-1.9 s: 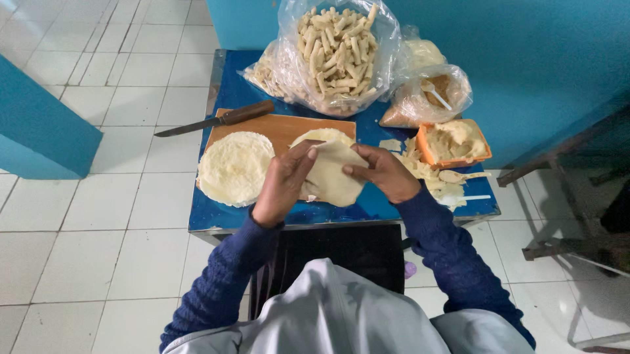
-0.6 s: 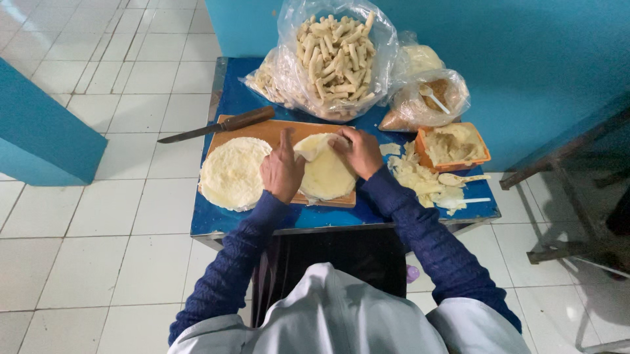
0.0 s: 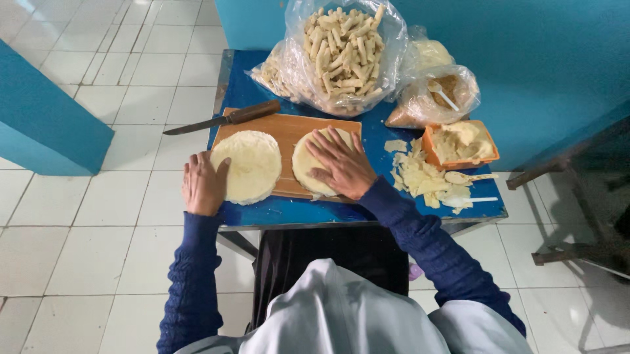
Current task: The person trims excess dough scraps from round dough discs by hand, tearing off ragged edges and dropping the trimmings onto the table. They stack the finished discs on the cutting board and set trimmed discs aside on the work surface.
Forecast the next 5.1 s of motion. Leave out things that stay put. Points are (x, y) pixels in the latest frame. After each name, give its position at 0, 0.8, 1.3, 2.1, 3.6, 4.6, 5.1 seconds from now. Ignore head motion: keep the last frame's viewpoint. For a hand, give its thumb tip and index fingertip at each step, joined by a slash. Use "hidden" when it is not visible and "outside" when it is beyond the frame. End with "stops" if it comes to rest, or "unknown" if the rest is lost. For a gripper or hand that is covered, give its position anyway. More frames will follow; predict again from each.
stack of thin round dough wrappers: (246, 166) (316, 199) (386, 228) (378, 196) (373, 199) (297, 188) (216, 178)
thin round dough wrapper: hidden hidden hidden hidden hidden (394, 163) (338, 179)
left hand: (233, 150)/(211, 140) (290, 204)/(274, 196) (366, 211)/(369, 209) (374, 216)/(375, 218) (356, 213)/(354, 208) (253, 206)/(257, 174) (180, 210)/(179, 173)
right hand: (306, 173)/(303, 139) (339, 190)/(346, 147) (384, 208)/(380, 194) (385, 213)/(392, 206) (411, 188)/(401, 189) (421, 137)/(425, 141) (337, 155)/(344, 146)

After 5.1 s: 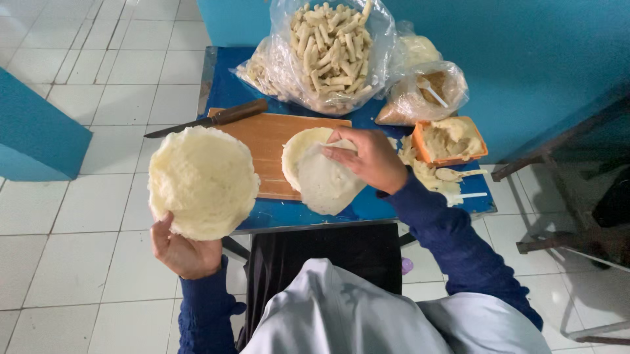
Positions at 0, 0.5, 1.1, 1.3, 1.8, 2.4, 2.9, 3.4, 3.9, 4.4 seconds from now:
stack of thin round dough wrappers: (203, 182) (215, 185) (280, 167) (312, 156) (324, 161) (326, 164) (331, 166) (333, 167) (323, 164) (311, 172)
thin round dough wrapper: (329, 179) (317, 164) (300, 155) stops
left hand: (166, 216)/(163, 178) (179, 217)/(172, 180) (247, 192)/(253, 175) (288, 188)/(291, 178) (299, 177)/(305, 162) (307, 181)/(309, 161) (311, 182)/(314, 173) (316, 181)/(317, 172) (312, 180)/(315, 169) (275, 181)/(283, 173)
right hand: (327, 155)/(334, 145) (312, 133)/(313, 130) (315, 159)/(314, 153) (299, 193)/(313, 170) (325, 173)/(325, 171) (322, 178)/(326, 173) (325, 185)/(326, 178) (329, 182)/(331, 180) (353, 156)/(343, 153) (360, 131)/(359, 132)

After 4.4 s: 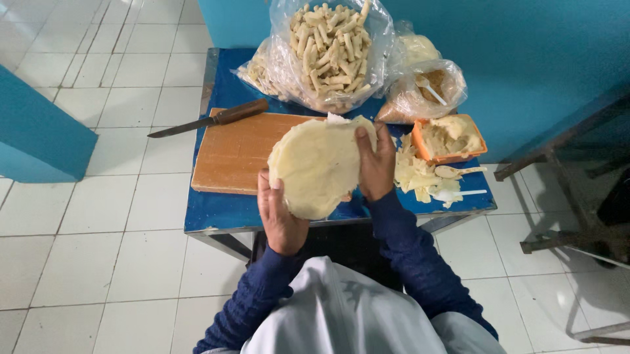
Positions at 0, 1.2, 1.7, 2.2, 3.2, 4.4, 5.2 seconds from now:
stack of thin round dough wrappers: (311, 170) (213, 190) (213, 192) (214, 191) (242, 161) (317, 139) (309, 141)
thin round dough wrapper: (346, 149) (338, 182) (321, 160) (319, 160) (314, 157) stops
left hand: (276, 179)/(284, 172) (171, 198)/(175, 188) (170, 202)/(176, 191) (170, 201)/(176, 187) (198, 166)/(207, 148) (316, 143)/(305, 135) (282, 143)/(285, 141)
right hand: (360, 130)/(359, 130) (330, 162)/(333, 152) (324, 134)/(325, 126) (341, 189)/(337, 179) (310, 188)/(301, 154) (317, 141)/(320, 138) (339, 110)/(336, 111)

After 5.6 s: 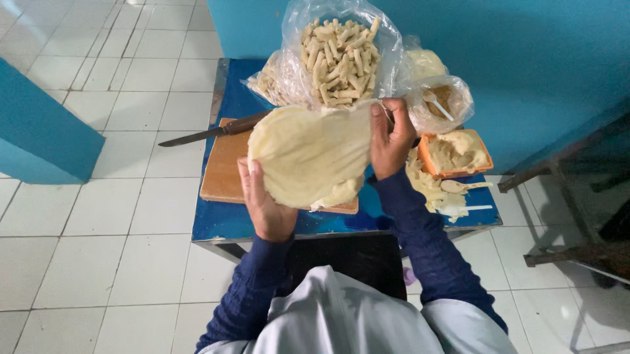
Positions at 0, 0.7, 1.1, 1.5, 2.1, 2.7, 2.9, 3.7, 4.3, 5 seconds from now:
stack of thin round dough wrappers: (295, 157) (219, 181) (221, 182) (224, 180) (242, 171) (304, 144) (306, 145) (309, 149) (278, 145) (242, 174)
thin round dough wrapper: (345, 143) (343, 192) (327, 182) (328, 179) (324, 178) hidden hidden (323, 174) stops
thin round dough wrapper: hidden hidden hidden hidden hidden hidden hidden hidden (337, 148) (363, 178)
left hand: (255, 165)/(261, 154) (175, 191)/(183, 170) (178, 190)/(184, 172) (182, 189)/(185, 174) (197, 178)/(212, 156) (285, 157)/(289, 152) (289, 158)/(292, 157) (323, 161)/(305, 150) (262, 154)/(258, 143) (279, 164)/(268, 144)
right hand: (375, 106)/(378, 109) (342, 171)/(341, 162) (318, 153)/(319, 146) (333, 161)/(325, 140) (354, 207)/(349, 197) (299, 174)/(309, 153) (308, 163)/(313, 157) (338, 151)/(331, 151) (361, 129)/(362, 128) (373, 151)/(366, 150)

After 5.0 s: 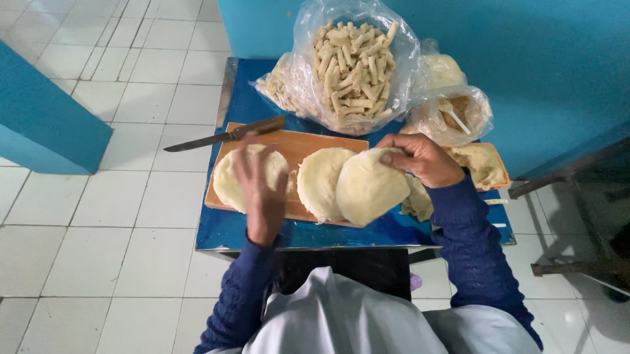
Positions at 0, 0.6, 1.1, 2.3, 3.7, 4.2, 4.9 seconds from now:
thin round dough wrapper: (372, 186) (382, 197) (380, 209) (383, 217) (395, 209) (403, 217) (335, 183)
thin round dough wrapper: hidden hidden hidden hidden hidden (314, 192) (194, 187)
left hand: (287, 170)/(276, 150) (390, 217)/(379, 210) (378, 217)/(379, 217) (376, 223)/(376, 226) (378, 178)/(375, 193) (270, 162)/(282, 160) (166, 176)/(175, 164)
right hand: (383, 159)/(376, 158) (383, 211)/(396, 199) (386, 220)/(388, 214) (400, 220)/(402, 220) (430, 206)/(415, 196) (448, 209)/(426, 198) (340, 211)/(325, 183)

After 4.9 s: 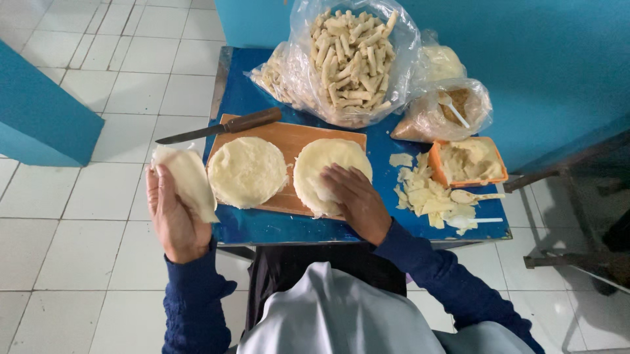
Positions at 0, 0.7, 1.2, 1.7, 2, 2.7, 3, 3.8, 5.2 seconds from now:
stack of thin round dough wrappers: (247, 172) (247, 172) (247, 172) (247, 172) (249, 172) (264, 156) (371, 174) (383, 200) (378, 215)
thin round dough wrapper: (187, 181) (339, 180) (335, 178) (329, 176) stops
left hand: (159, 169)/(168, 157) (320, 153)/(337, 157) (314, 160)/(316, 137) (277, 155)/(267, 131) (238, 169)/(211, 157) (280, 165)/(247, 133) (359, 183)/(360, 166) (377, 207)/(374, 199) (345, 210)/(350, 199)
right hand: (337, 205)/(322, 176) (366, 173)/(350, 157) (352, 159)/(355, 148) (337, 170)/(336, 140) (313, 200)/(308, 160) (298, 190)/(301, 155) (368, 188)/(380, 167) (394, 199)/(393, 199) (377, 183)/(385, 180)

